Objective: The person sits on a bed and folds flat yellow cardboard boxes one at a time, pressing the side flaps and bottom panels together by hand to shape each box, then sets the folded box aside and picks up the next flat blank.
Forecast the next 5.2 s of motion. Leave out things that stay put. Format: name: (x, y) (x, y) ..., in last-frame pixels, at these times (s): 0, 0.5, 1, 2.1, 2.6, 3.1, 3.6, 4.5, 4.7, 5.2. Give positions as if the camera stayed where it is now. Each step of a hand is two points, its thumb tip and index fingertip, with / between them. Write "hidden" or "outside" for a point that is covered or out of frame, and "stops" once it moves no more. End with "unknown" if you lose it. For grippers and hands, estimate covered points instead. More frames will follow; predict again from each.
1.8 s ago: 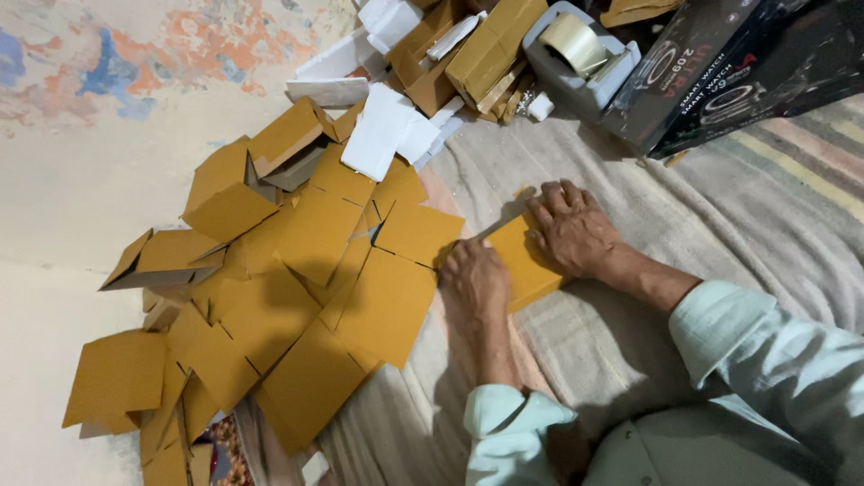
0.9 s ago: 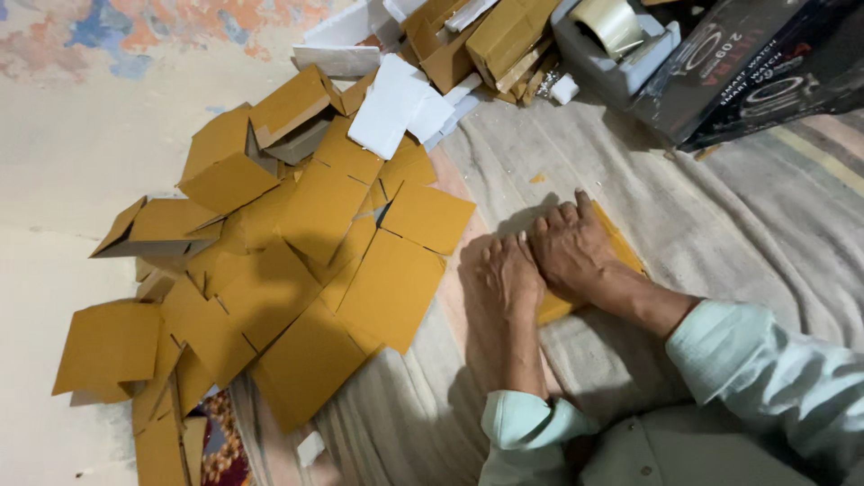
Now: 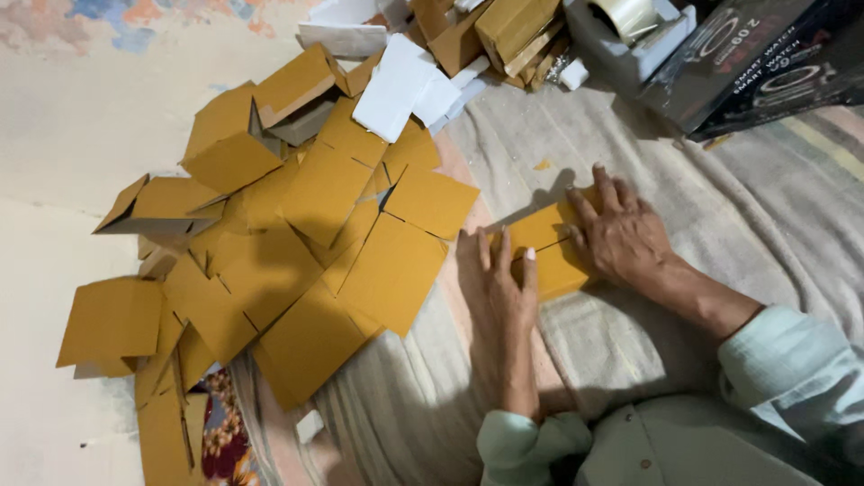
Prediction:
yellow cardboard box: (556, 248) (575, 237) (578, 239) (579, 233) (574, 239) (570, 245) (572, 242) (577, 233) (574, 235) (570, 234)
left hand: (528, 253)/(504, 230) (523, 250)/(501, 227) (515, 265)/(496, 234) (552, 207)/(522, 185) (536, 198)/(528, 193) (534, 199)/(527, 203) (541, 204)/(537, 196) (578, 300)/(531, 227) (563, 295)/(521, 231) (578, 289)/(534, 224)
right hand: (565, 225)/(569, 183) (542, 241)/(540, 204) (540, 247)/(540, 206) (568, 196)/(577, 148) (522, 210)/(529, 200) (551, 204)/(554, 204) (531, 213)/(542, 204) (572, 294)/(546, 222) (582, 286)/(543, 211) (581, 290)/(545, 215)

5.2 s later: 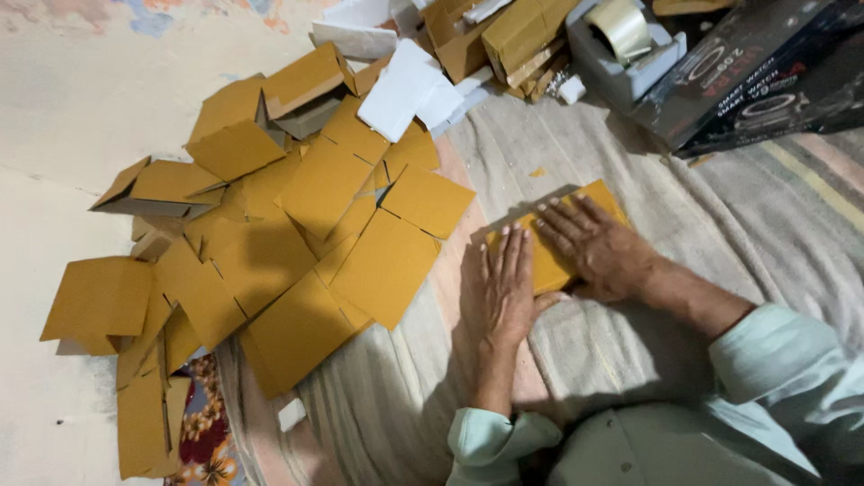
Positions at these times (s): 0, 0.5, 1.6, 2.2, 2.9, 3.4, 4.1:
left hand: (564, 296)/(525, 229) (561, 292)/(526, 227) (566, 295)/(529, 228) (536, 218)/(524, 205) (518, 204)/(513, 217) (529, 232)/(510, 205) (553, 296)/(511, 235)
right hand: (566, 296)/(536, 221) (550, 300)/(536, 223) (574, 294)/(541, 216) (518, 220)/(524, 213) (546, 193)/(565, 188) (543, 227)/(567, 182) (598, 282)/(570, 197)

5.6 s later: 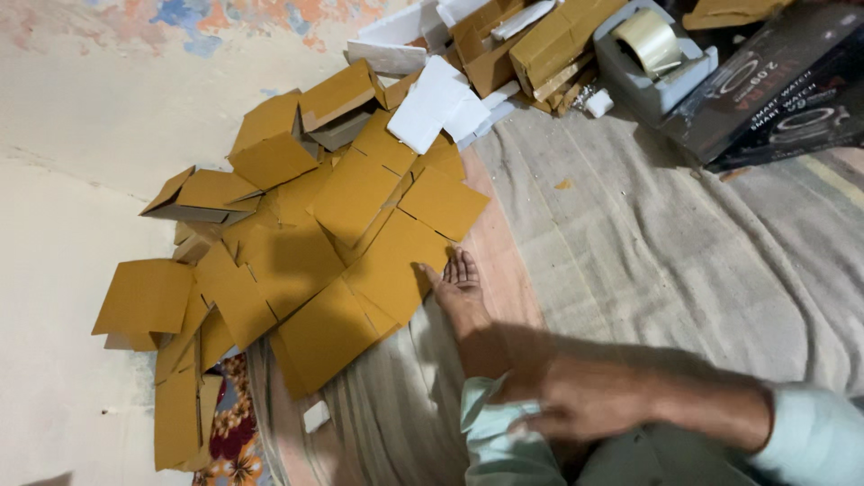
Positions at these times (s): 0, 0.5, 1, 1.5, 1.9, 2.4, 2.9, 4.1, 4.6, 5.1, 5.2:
yellow cardboard box: (414, 243) (435, 230) (586, 233) (563, 238) (571, 238) (576, 235) (574, 253) (571, 242) (586, 242) stops
left hand: (418, 256)/(446, 252) (435, 246)/(452, 266) (490, 305)/(501, 298) (450, 271)/(483, 250) (499, 281)/(482, 239) (546, 271)/(514, 272) (552, 308)/(524, 271) (521, 258)/(480, 216) (542, 268)/(535, 242) (557, 229)/(541, 201) (549, 233)/(529, 206)
right hand: (488, 370)/(463, 353) (587, 297)/(582, 261) (676, 210)/(665, 188) (658, 206)/(623, 171) (639, 184)/(618, 136) (612, 271)/(628, 192) (620, 293)/(612, 222) (612, 219)/(602, 158) (527, 256)/(521, 215) (565, 226)/(567, 182) (567, 222)/(570, 175)

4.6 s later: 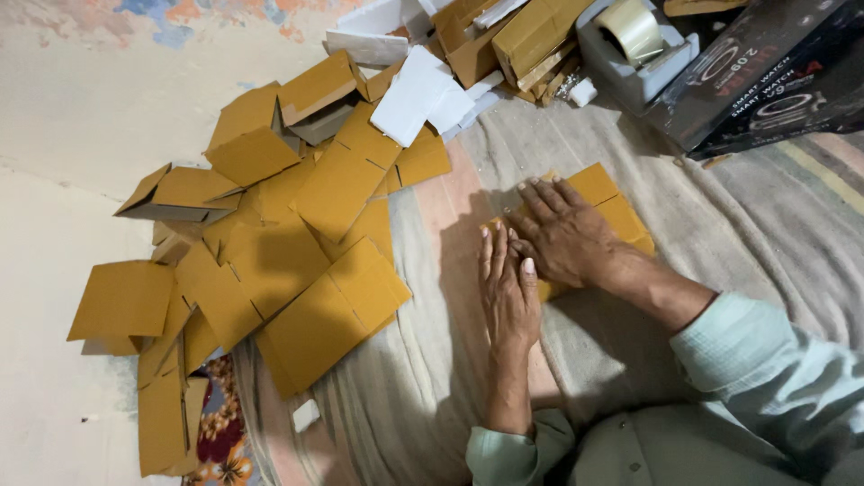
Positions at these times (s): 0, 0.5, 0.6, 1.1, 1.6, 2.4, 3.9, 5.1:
yellow cardboard box: (572, 232) (575, 237) (572, 239) (563, 244) (562, 247) (580, 250) (573, 250) (574, 229)
left hand: (529, 260)/(522, 233) (544, 220)/(527, 192) (535, 224)/(515, 197) (517, 221)/(508, 219) (517, 222)/(511, 225) (537, 227)/(534, 232) (529, 249)/(512, 211) (568, 297)/(517, 253)
right hand: (514, 248)/(507, 206) (551, 217)/(552, 172) (553, 213)/(555, 166) (561, 207)/(564, 162) (564, 213)/(571, 181) (549, 236)/(557, 218) (585, 235)/(581, 185) (588, 285)/(595, 224)

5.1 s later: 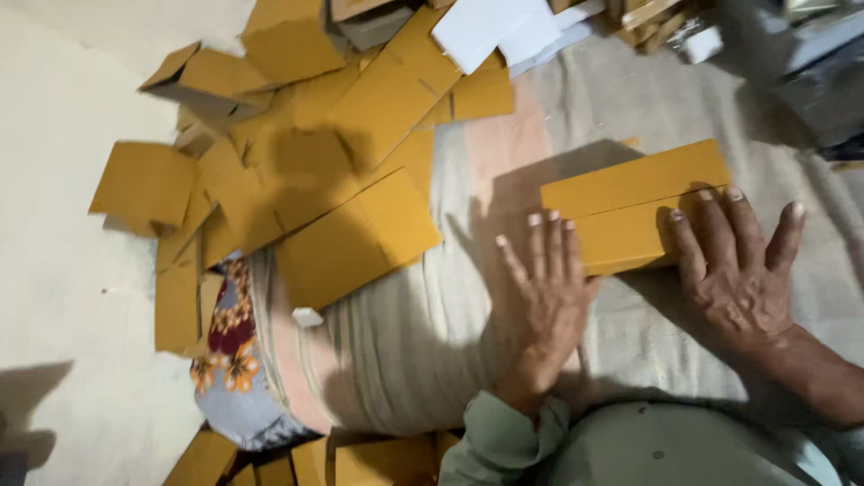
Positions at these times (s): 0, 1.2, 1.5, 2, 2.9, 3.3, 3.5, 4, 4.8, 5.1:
yellow cardboard box: (637, 211) (645, 209) (622, 216) (619, 217) (624, 221) (626, 219) (627, 217) (626, 216) (639, 214) (624, 219)
left hand: (604, 280)/(565, 223) (583, 181)/(580, 167) (587, 178)/(580, 184) (558, 175)/(556, 153) (602, 194)/(577, 162) (602, 215)/(587, 174) (596, 234)/(569, 187) (586, 233)/(555, 189) (597, 264)/(569, 235) (598, 237)/(570, 209)
right hand: (635, 275)/(667, 213) (586, 180)/(587, 160) (600, 146)/(637, 164) (557, 177)/(601, 175) (614, 204)/(640, 150) (621, 212)/(639, 160) (641, 200)/(661, 139) (655, 198)/(675, 136) (524, 198)/(539, 196) (657, 154)/(674, 160)

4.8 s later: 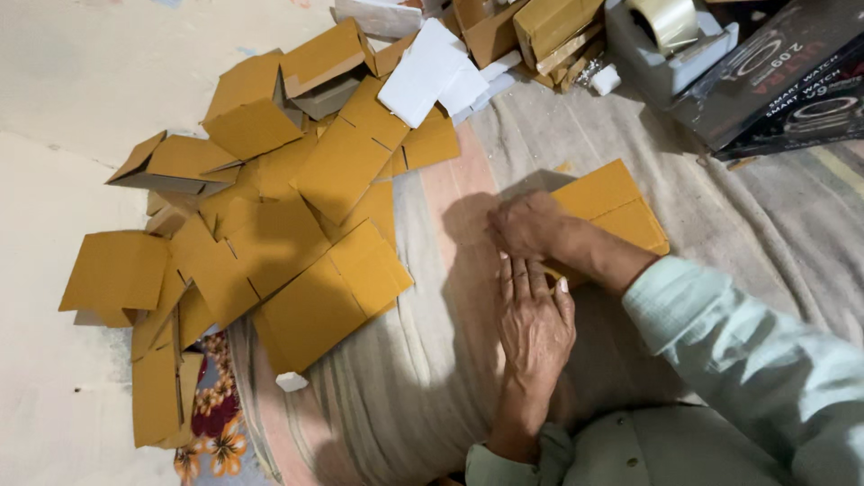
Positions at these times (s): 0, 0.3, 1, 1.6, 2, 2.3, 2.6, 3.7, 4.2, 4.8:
yellow cardboard box: (587, 227) (576, 234) (586, 234) (582, 236) (576, 238) (575, 231) (579, 237) (569, 226) (575, 220) (569, 226)
left hand: (559, 278)/(529, 256) (555, 253)/(526, 232) (539, 198)/(531, 214) (546, 185)/(543, 214) (525, 208)/(524, 230) (521, 202)/(519, 209) (529, 201)/(525, 200) (559, 285)/(518, 251) (544, 217)/(528, 185) (508, 218)/(487, 196)
right hand: (483, 229)/(498, 225) (591, 173)/(608, 176) (588, 166)/(615, 168) (594, 166)/(615, 168) (601, 170)/(615, 165) (548, 216)/(542, 205) (599, 232)/(587, 196) (595, 276)/(605, 216) (553, 211)/(555, 162) (570, 183)/(572, 135)

